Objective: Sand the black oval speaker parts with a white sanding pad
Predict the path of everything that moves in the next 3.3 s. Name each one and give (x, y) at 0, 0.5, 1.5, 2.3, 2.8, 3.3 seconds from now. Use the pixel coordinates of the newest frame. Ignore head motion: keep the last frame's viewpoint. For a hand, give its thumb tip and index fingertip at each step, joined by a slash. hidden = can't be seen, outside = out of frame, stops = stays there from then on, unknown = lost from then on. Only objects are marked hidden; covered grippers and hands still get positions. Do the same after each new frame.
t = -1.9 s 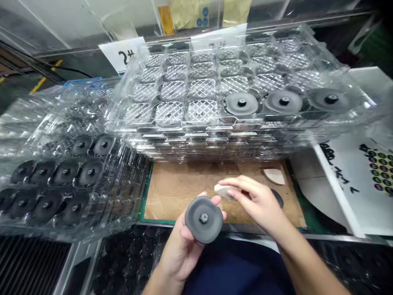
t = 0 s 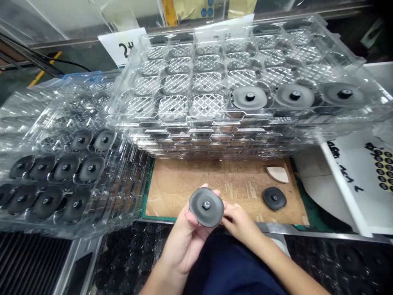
black oval speaker part: (206, 207) (206, 208) (241, 237) (243, 235) (245, 233) (219, 206)
white triangular sanding pad: (224, 219) (212, 219) (240, 186) hidden hidden (243, 192)
left hand: (193, 211)/(205, 187) (213, 216)/(210, 192) (241, 232)/(251, 216) unknown
right hand: (219, 209)/(214, 213) (209, 218)/(193, 220) (245, 188)/(231, 185) (271, 243)/(235, 246) (267, 214)/(240, 217) (242, 196)/(233, 186)

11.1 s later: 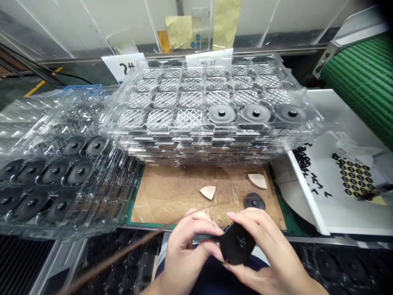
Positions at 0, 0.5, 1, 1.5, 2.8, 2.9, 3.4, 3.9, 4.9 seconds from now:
black oval speaker part: (238, 243) (232, 234) (227, 236) (228, 237) (228, 243) (228, 246) (226, 244) (224, 243) (221, 232)
left hand: (226, 243)/(222, 241) (222, 242)/(223, 233) (216, 237)/(220, 250) (218, 239)/(221, 240) (223, 252)/(219, 260) (227, 261)/(220, 249) (223, 258)/(219, 256) (222, 257)/(216, 246) (214, 238)/(210, 234)
right hand: (232, 245)/(229, 218) (231, 236)/(229, 217) (233, 234)/(222, 223) (232, 238)/(224, 220) (226, 248)/(222, 224) (226, 249)/(222, 224) (226, 251)/(221, 225) (222, 248)/(216, 220) (217, 241)/(217, 213)

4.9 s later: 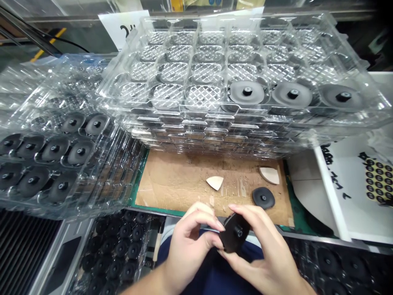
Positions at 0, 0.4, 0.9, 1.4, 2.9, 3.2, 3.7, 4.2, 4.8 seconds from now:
black oval speaker part: (235, 233) (234, 234) (234, 234) (234, 236) (234, 235) (230, 229) (216, 218) (195, 211) (179, 197)
white triangular sanding pad: (215, 183) (215, 183) (215, 183) (215, 183) (215, 183) (215, 183) (215, 183) (215, 183) (206, 189)
left hand: (227, 238)/(223, 235) (227, 238)/(224, 227) (226, 240)/(225, 228) (227, 240)/(224, 231) (222, 236)/(221, 245) (219, 238)/(210, 235) (209, 237)/(229, 232) (199, 227)/(187, 187) (164, 199)/(176, 184)
right hand: (227, 240)/(231, 211) (228, 240)/(229, 212) (228, 240)/(229, 213) (229, 240)/(229, 214) (233, 236)/(231, 219) (218, 243)/(226, 205) (224, 213)/(200, 215) (213, 201)/(199, 218) (206, 188)/(202, 187)

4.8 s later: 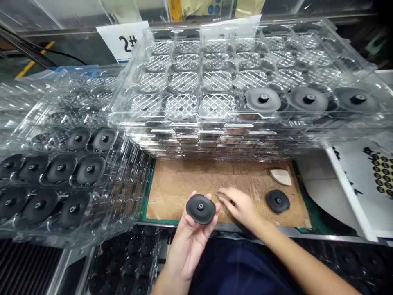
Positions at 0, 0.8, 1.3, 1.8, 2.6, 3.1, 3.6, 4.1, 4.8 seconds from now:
black oval speaker part: (201, 209) (244, 233) (243, 219) (198, 188) (200, 193) (210, 203) (211, 206) (209, 193) (221, 207)
white triangular sanding pad: (222, 196) (248, 212) (241, 182) (237, 189) (229, 190) (236, 202) (241, 205) (242, 222) (249, 216)
left hand: (188, 213)/(195, 195) (243, 241)/(240, 211) (236, 224)/(240, 204) (182, 189)/(199, 177) (193, 197)/(192, 181) (206, 215)/(198, 189) (210, 218)/(197, 191) (205, 202)/(196, 177) (228, 222)/(206, 191)
right hand: (221, 196)/(217, 194) (263, 226)/(241, 223) (241, 190)/(227, 186) (229, 241)/(221, 206) (229, 195)/(228, 187) (231, 224)/(218, 212) (234, 227)/(220, 216) (245, 222)/(231, 221) (242, 219)/(231, 215)

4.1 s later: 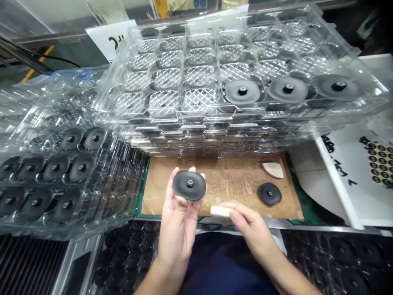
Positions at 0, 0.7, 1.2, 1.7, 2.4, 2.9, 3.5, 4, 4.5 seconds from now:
black oval speaker part: (189, 185) (200, 198) (199, 199) (192, 189) (205, 206) (217, 219) (210, 215) (201, 197) (211, 202)
white triangular sanding pad: (221, 211) (219, 205) (219, 200) (215, 212) (213, 230) (240, 226) (223, 184) (229, 206) (220, 225)
left hand: (182, 193)/(178, 171) (205, 212)/(188, 184) (203, 210)/(187, 184) (186, 192)/(183, 176) (211, 213)/(207, 188) (212, 238)/(213, 194) (207, 224)/(210, 195) (191, 201)/(198, 182) (211, 213)/(207, 187)
right hand: (227, 212)/(215, 212) (218, 209)/(208, 204) (216, 209)/(206, 206) (220, 204)/(214, 201) (208, 217)/(195, 220) (241, 224)/(226, 223) (229, 190)/(215, 186) (227, 212)/(222, 202) (219, 220)/(202, 213)

